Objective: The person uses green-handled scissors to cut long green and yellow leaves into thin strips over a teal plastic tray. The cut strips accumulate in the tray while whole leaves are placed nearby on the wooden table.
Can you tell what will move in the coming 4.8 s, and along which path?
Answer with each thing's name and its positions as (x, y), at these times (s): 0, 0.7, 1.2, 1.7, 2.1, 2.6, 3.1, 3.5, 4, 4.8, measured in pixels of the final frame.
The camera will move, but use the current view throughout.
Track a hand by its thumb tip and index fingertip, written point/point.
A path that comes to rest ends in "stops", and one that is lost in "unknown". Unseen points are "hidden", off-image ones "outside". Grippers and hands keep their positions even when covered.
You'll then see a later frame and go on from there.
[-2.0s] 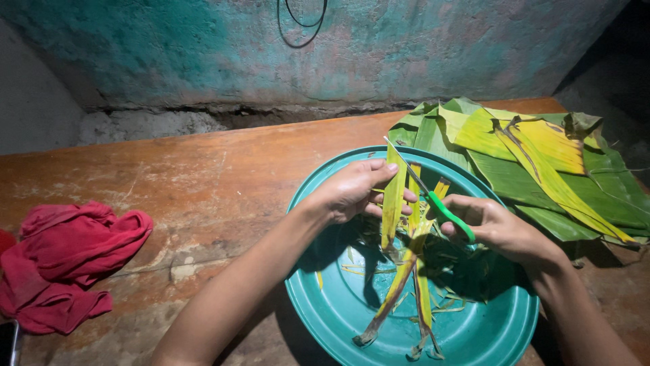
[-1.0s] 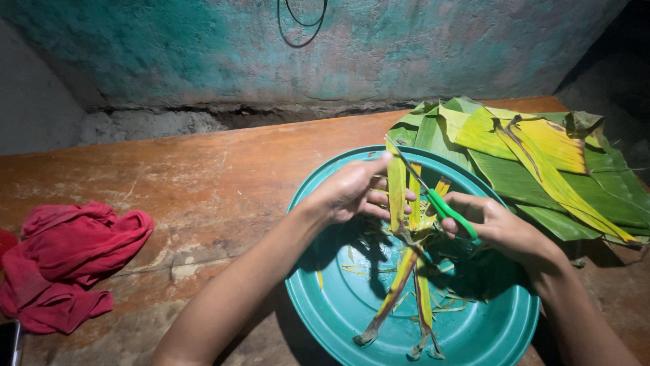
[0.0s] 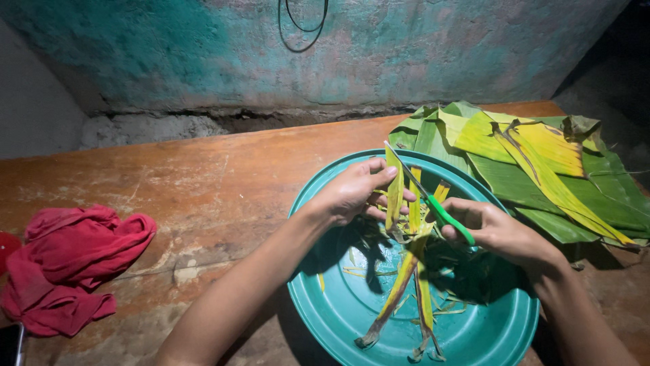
short yellow-green leaf strip: (394, 192) (391, 194) (379, 196) (372, 181) (379, 171) (389, 175) (390, 177) (395, 166) stops
left hand: (393, 166)/(402, 176) (391, 167)/(399, 177) (393, 171)/(398, 177) (374, 152)/(383, 155) (387, 168)/(385, 156) (393, 172)/(380, 161) (390, 169)/(380, 163) (395, 173)/(398, 180) (396, 168)/(399, 176) (396, 167)/(400, 176)
right hand: (443, 232)/(430, 226) (447, 234)/(426, 215) (445, 228)/(429, 210) (438, 245)/(425, 228) (441, 230)/(431, 220) (442, 235)/(430, 226) (443, 231)/(433, 225) (444, 228)/(431, 216) (447, 231)/(431, 217) (442, 236)/(428, 223)

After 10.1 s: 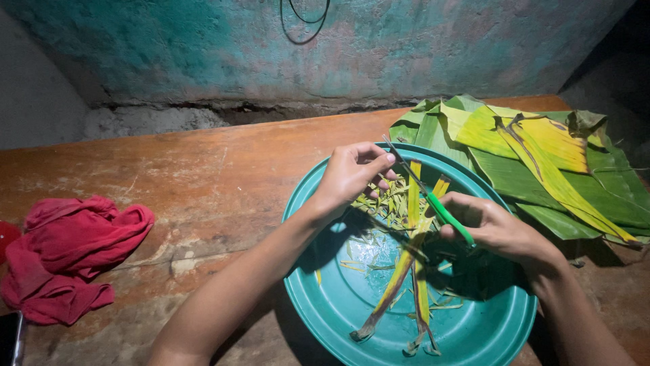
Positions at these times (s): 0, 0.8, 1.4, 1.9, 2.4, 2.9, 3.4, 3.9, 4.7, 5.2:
green-handled scissors: (431, 197) (479, 152) (433, 181) (431, 187) (429, 190) (425, 194) (431, 189) (435, 184) stops
long yellow leaf strip with brown edge: (403, 264) (403, 264) (353, 226) (399, 235) (393, 236) (391, 235) (385, 235) (397, 229) stops
left hand: (391, 157)/(392, 163) (436, 230)/(433, 215) (391, 172)/(386, 159) (400, 170)/(400, 179) (399, 164)/(400, 173) (394, 160)/(397, 169) (397, 156)/(398, 167) (405, 164)/(403, 176) (394, 153)/(400, 161) (390, 148)/(393, 161)
right hand: (444, 234)/(433, 223) (470, 181)/(459, 166) (438, 210)/(433, 207) (439, 221)/(430, 213) (439, 219)/(427, 212) (436, 229)/(425, 219) (444, 222)/(428, 213) (442, 216)/(430, 204) (443, 223)/(427, 206) (445, 217)/(430, 204)

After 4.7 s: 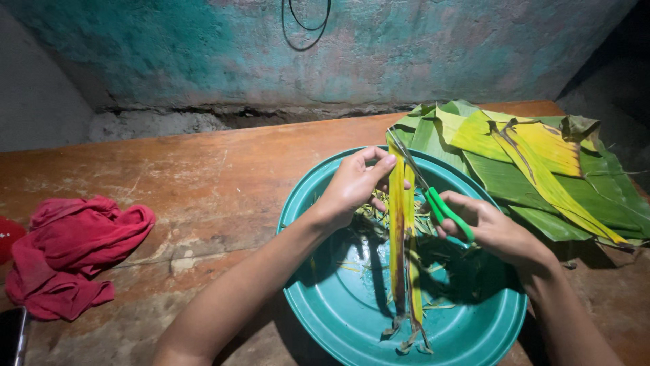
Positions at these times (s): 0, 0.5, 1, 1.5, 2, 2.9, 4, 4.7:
long yellow leaf strip with brown edge: (396, 232) (399, 236) (401, 231) (400, 224) (401, 220) (396, 202) (398, 212) (401, 206)
left hand: (392, 157)/(399, 165) (388, 153)/(391, 166) (386, 149)/(399, 166) (397, 166)/(398, 173) (394, 161)/(394, 169) (398, 168)/(399, 173) (393, 162)/(394, 167) (403, 172)/(403, 182)

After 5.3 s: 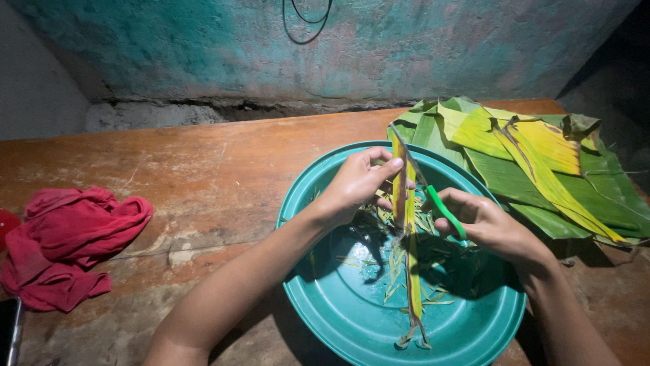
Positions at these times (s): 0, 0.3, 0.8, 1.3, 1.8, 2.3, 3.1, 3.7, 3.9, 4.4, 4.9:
long yellow leaf strip with brown edge: (399, 198) (399, 195) (398, 188) (400, 172) (399, 171) (395, 169) (402, 160) (397, 157) (398, 156) (402, 159) (394, 148)
left hand: (399, 160)/(403, 168) (397, 156)/(402, 166) (395, 152)/(401, 167) (405, 168)/(411, 181) (404, 167)/(411, 179) (401, 161)/(406, 175) (402, 165)/(405, 177) (398, 158)/(405, 171) (400, 159)/(405, 172) (400, 163)/(404, 174) (391, 153)/(396, 168)

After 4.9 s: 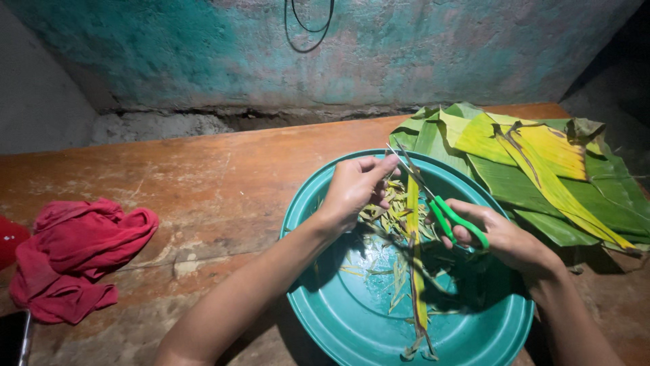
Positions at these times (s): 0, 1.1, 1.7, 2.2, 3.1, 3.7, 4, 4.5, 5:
green-handled scissors: (435, 202) (431, 196) (437, 197) (436, 199) (431, 204) (431, 202) (430, 203) (452, 167) (444, 176)
long yellow leaf strip with forked dry tip: (415, 261) (415, 261) (415, 261) (415, 261) (415, 261) (415, 261) (415, 261) (412, 256) (398, 240)
left hand: (392, 161)/(397, 176) (397, 157)/(404, 182) (398, 169)/(402, 176) (398, 165)/(400, 172) (391, 161)/(393, 167) (389, 160)/(392, 164) (390, 160)/(392, 165) (405, 179)/(411, 166) (411, 168)/(421, 167)
right hand: (450, 232)/(431, 222) (439, 232)/(429, 214) (445, 228)/(435, 219) (447, 229)/(429, 210) (444, 240)/(428, 223) (442, 239)/(429, 223) (442, 243)/(432, 227) (451, 199)/(442, 190) (444, 208)/(439, 198)

